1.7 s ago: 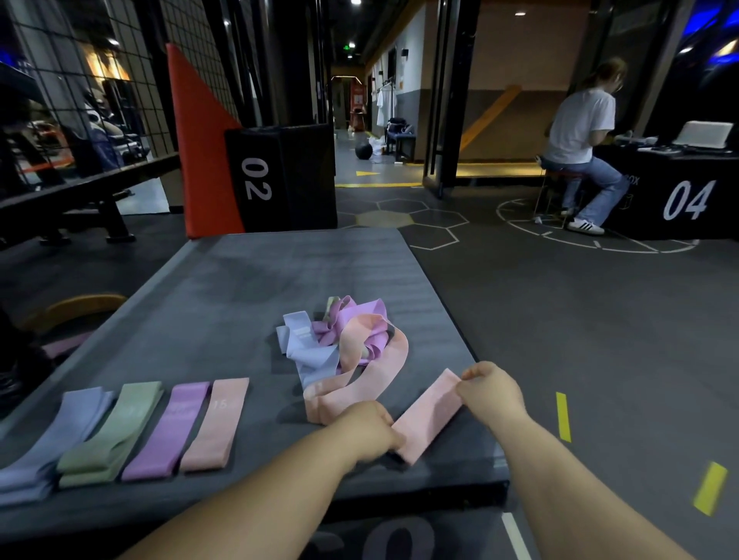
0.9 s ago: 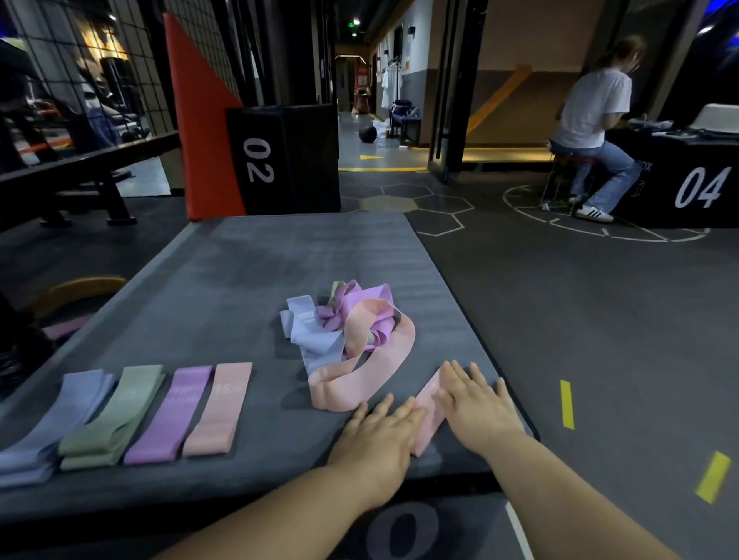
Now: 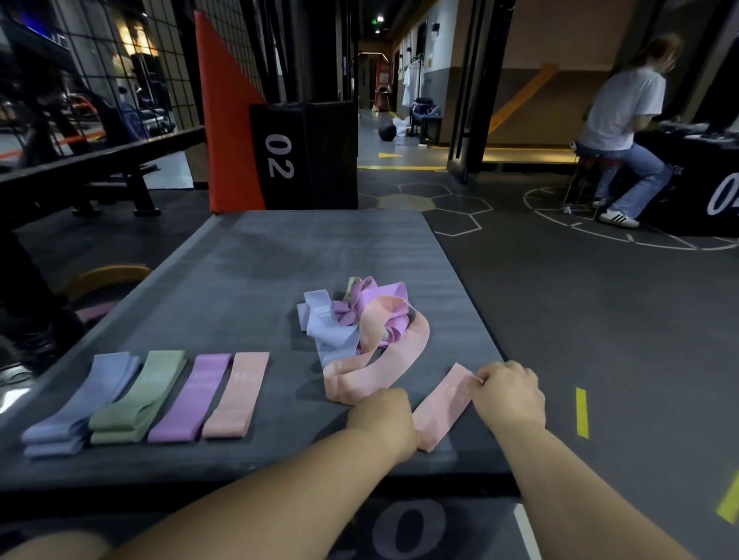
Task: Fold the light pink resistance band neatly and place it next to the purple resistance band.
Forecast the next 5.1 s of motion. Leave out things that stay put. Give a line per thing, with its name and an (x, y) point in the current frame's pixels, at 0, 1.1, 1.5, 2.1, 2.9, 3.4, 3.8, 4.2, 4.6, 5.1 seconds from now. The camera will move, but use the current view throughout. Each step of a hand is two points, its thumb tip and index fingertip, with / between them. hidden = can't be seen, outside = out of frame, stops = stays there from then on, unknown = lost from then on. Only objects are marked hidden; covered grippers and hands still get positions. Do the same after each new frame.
light pink resistance band: (446, 406) (369, 395) (241, 378) (232, 393) (234, 393) (232, 391) (231, 391) (243, 392) (242, 398) (235, 399)
left hand: (413, 434)/(399, 418) (344, 433)/(334, 437) (226, 426)/(203, 429) (212, 419)/(186, 424) (211, 414)/(192, 415) (212, 408)/(191, 417) (208, 409)/(214, 406) (228, 433)/(235, 437) (230, 441)/(242, 439) (198, 422)/(225, 372)
right hand: (482, 378)/(478, 385) (398, 347)/(405, 350) (266, 323)/(275, 330) (256, 347)/(264, 345) (255, 349)/(262, 346) (251, 349)/(260, 335) (248, 357)/(244, 343) (252, 360)/(244, 335) (236, 367)/(240, 341) (237, 370)/(241, 344)

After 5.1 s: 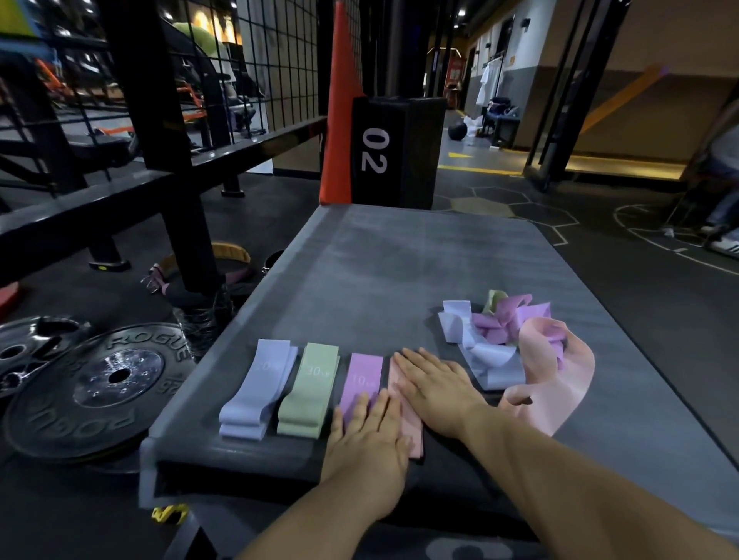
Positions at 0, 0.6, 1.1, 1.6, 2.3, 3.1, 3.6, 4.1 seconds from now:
light pink resistance band: (555, 376) (555, 376) (555, 376) (555, 376) (569, 386) (545, 389) (535, 389) (555, 420)
left hand: (401, 436)/(394, 379) (401, 438)/(394, 384) (407, 406)/(396, 367) (519, 440)/(501, 402) (521, 385)/(510, 395) (515, 426)/(498, 416) (510, 416)/(492, 404) (501, 407)/(492, 378)
right hand: (400, 377)/(395, 349) (401, 377)/(396, 350) (412, 363)/(406, 338) (611, 417)/(595, 393) (596, 401)/(571, 381) (563, 376)/(556, 332) (562, 377)/(548, 345) (617, 380)/(608, 372)

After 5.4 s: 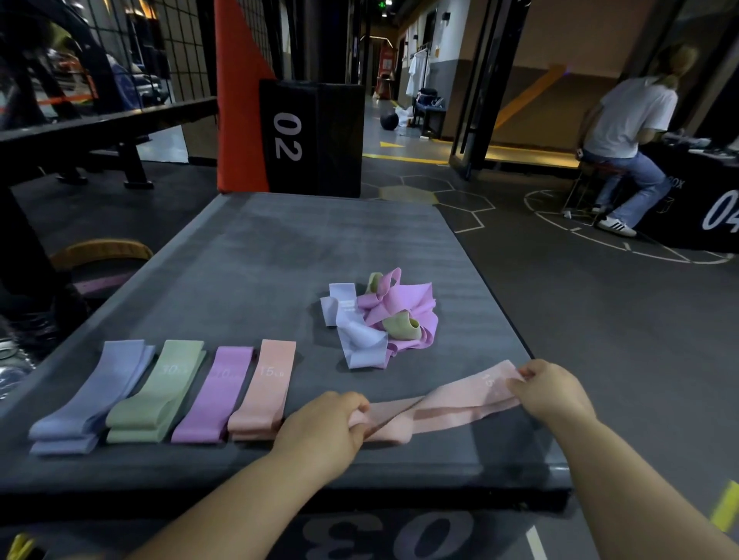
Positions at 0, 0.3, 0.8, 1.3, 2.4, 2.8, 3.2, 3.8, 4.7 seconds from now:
light pink resistance band: (439, 406) (439, 408) (439, 408) (438, 414) (444, 393) (433, 407) (433, 414) (429, 414) (403, 407)
left hand: (373, 414)/(372, 397) (360, 412)/(353, 409) (354, 404)/(347, 386) (353, 405)/(347, 392) (353, 376)/(345, 389) (343, 396)/(341, 379) (332, 407)/(337, 386) (369, 395)/(351, 355) (382, 413)/(378, 376)
right hand: (517, 381)/(517, 375) (529, 382)/(521, 380) (544, 397)/(528, 393) (542, 380)/(538, 387) (528, 362)/(527, 377) (524, 395)/(529, 375) (531, 400)/(531, 388) (423, 383)/(431, 394) (395, 380)/(411, 393)

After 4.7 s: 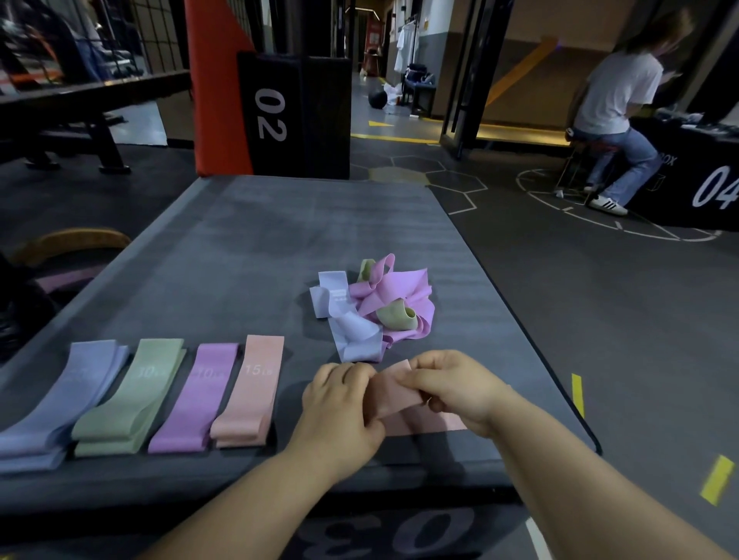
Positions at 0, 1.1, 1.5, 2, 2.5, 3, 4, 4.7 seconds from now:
light pink resistance band: (401, 404) (425, 406) (428, 410) (429, 415) (427, 415) (428, 417) (421, 396) (426, 398)
left hand: (379, 411)/(373, 371) (384, 419)/(379, 371) (389, 422)/(379, 380) (389, 428)/(378, 390) (388, 431)/(376, 405) (392, 418)/(374, 409) (391, 409)/(377, 380) (372, 429)/(389, 420)
right hand: (392, 376)/(409, 391) (452, 382)/(471, 389) (470, 392)/(491, 397) (471, 402)/(478, 403) (466, 403)/(474, 394) (469, 407)/(473, 391) (472, 378)/(467, 374) (470, 386)/(458, 357)

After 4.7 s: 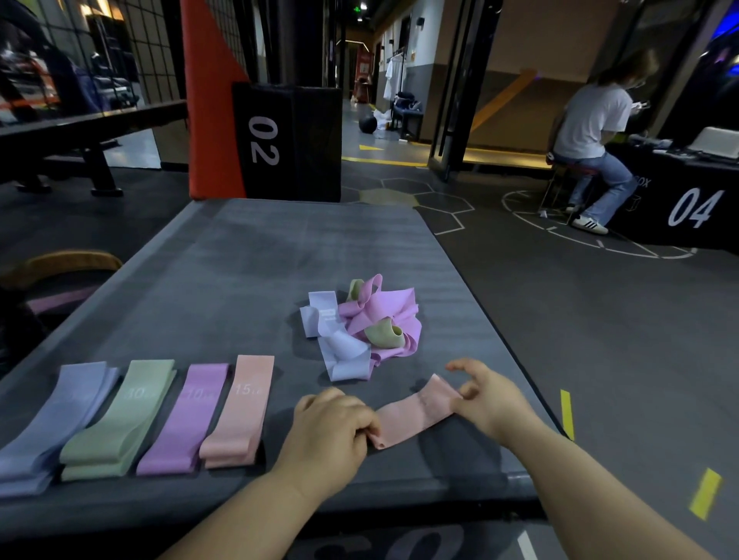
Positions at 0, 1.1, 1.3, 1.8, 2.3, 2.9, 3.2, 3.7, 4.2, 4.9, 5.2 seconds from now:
light pink resistance band: (413, 415) (407, 420) (406, 421) (408, 420) (411, 417) (410, 418) (414, 413) (408, 413) (287, 392) (238, 405) (239, 410)
left hand: (360, 446)/(377, 436) (380, 430)/(387, 390) (380, 430)/(387, 390) (379, 431)/(389, 392) (380, 437)/(373, 426) (374, 422)/(367, 384) (375, 422)/(370, 417) (364, 438)/(373, 429) (243, 442)/(248, 442) (203, 421)/(196, 414) (204, 424)/(201, 414)
right hand: (456, 401)/(444, 373) (436, 415)/(431, 372) (442, 415)/(430, 373) (432, 403)/(431, 372) (457, 395)/(448, 361) (451, 395)/(465, 407) (448, 391)/(462, 397) (448, 391)/(455, 384) (322, 340)/(320, 344) (263, 352)/(259, 347) (264, 361)/(257, 358)

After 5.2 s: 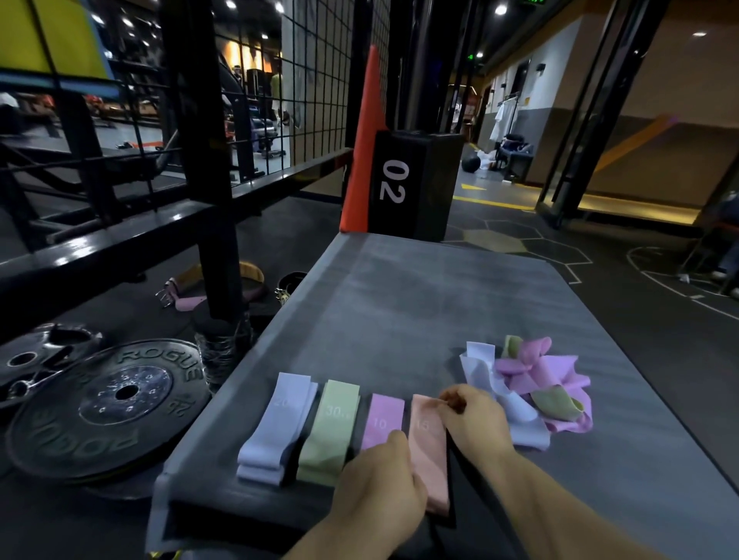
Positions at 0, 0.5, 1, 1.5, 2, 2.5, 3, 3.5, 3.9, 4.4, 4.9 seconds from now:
light pink resistance band: (428, 453) (430, 450) (430, 448) (428, 455) (427, 457) (429, 456) (429, 453) (436, 454) (432, 458) (432, 456) (437, 435)
left hand: (412, 462)/(403, 450) (412, 461)/(405, 455) (409, 438)/(413, 433) (420, 497)/(413, 486) (418, 513)/(407, 495) (428, 487)/(418, 470) (445, 478)/(411, 407) (444, 463)/(425, 404) (421, 507)/(413, 487) (428, 476)/(419, 424) (457, 431)/(432, 396)
right hand: (441, 406)/(435, 401) (441, 405)/(439, 401) (437, 406)/(430, 388) (420, 410)/(413, 380) (422, 413)/(414, 383) (421, 412)/(413, 382) (423, 411)/(414, 382) (424, 409)/(417, 375) (423, 412)/(416, 380) (424, 411)/(417, 379) (467, 411)/(453, 398)

